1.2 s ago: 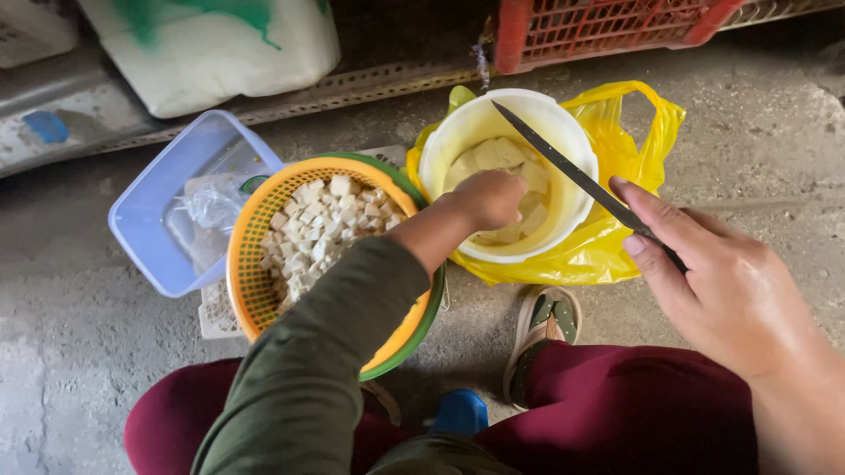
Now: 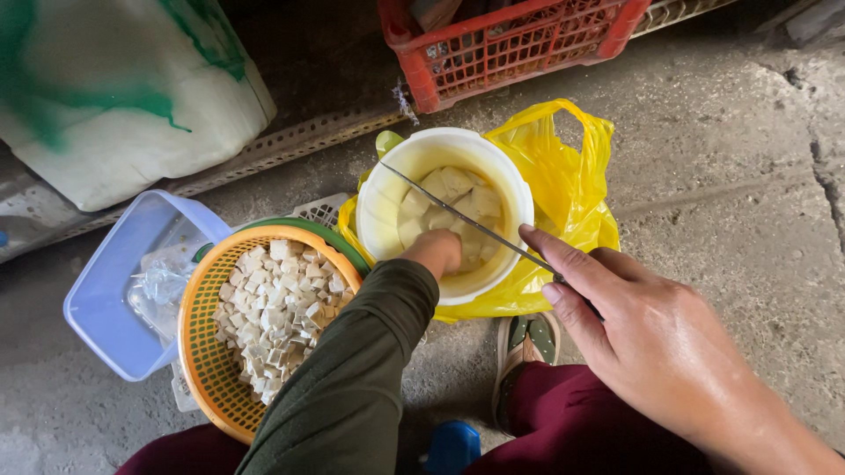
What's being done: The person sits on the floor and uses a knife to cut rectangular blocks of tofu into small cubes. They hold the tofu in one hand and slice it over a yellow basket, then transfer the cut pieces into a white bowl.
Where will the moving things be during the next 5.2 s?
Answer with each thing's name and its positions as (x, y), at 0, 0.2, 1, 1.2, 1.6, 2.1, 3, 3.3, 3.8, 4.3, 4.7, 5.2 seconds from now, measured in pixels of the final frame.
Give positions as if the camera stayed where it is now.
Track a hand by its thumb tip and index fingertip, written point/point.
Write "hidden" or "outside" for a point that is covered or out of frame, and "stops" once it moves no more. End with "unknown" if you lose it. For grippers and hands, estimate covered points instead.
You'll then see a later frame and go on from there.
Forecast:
kitchen knife with dark handle: (488, 234) (493, 235) (500, 225) (495, 228) (494, 232) (492, 229) (479, 239) (472, 229) (377, 271) (307, 373) (287, 363) (298, 355)
white tofu block: hidden hidden hidden hidden hidden hidden hidden hidden (316, 287) (290, 332) (286, 319) (286, 317)
left hand: (449, 267)/(451, 253) (447, 273)/(446, 259) (429, 265)/(423, 256) (434, 265)/(429, 257) (452, 233)/(451, 223) (481, 233)/(471, 215) (489, 248)/(477, 211) (497, 228)/(484, 208) (292, 296)/(322, 272) (249, 316)/(289, 308) (244, 313)/(275, 297) (240, 311)/(271, 296)
right hand: (550, 294)/(531, 225) (556, 296)/(535, 230) (557, 284)/(540, 225) (554, 287)/(537, 228) (549, 289)/(531, 232) (551, 287)/(536, 232) (532, 292)/(513, 235) (516, 280)/(508, 231) (427, 323)/(399, 261) (348, 418)/(313, 362) (345, 419)/(302, 369) (349, 410)/(307, 359)

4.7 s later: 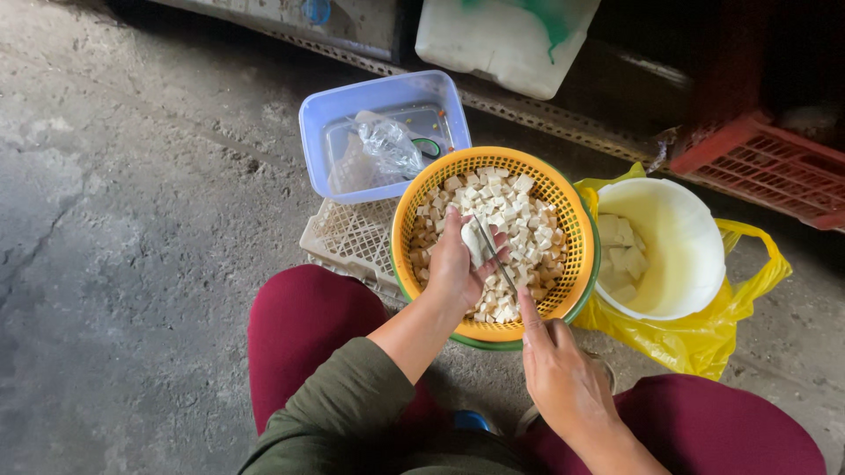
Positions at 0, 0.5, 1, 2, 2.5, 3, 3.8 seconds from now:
kitchen knife with dark handle: (504, 274) (508, 274) (508, 278) (501, 283) (503, 293) (547, 269) (538, 275)
white tofu block: (477, 240) (479, 239) (476, 236) (483, 236) (481, 240) (511, 245) (508, 244)
left hand: (450, 212)/(477, 218) (450, 209)/(474, 215) (447, 208)/(480, 215) (441, 208)/(477, 214) (443, 213)/(476, 220) (512, 246)/(511, 236) (511, 245)/(505, 219)
right hand: (526, 348)/(525, 287) (525, 343)/(523, 282) (529, 342)/(523, 283) (523, 349)/(517, 287) (534, 356)/(525, 299) (568, 336)/(570, 285) (561, 345)/(560, 286)

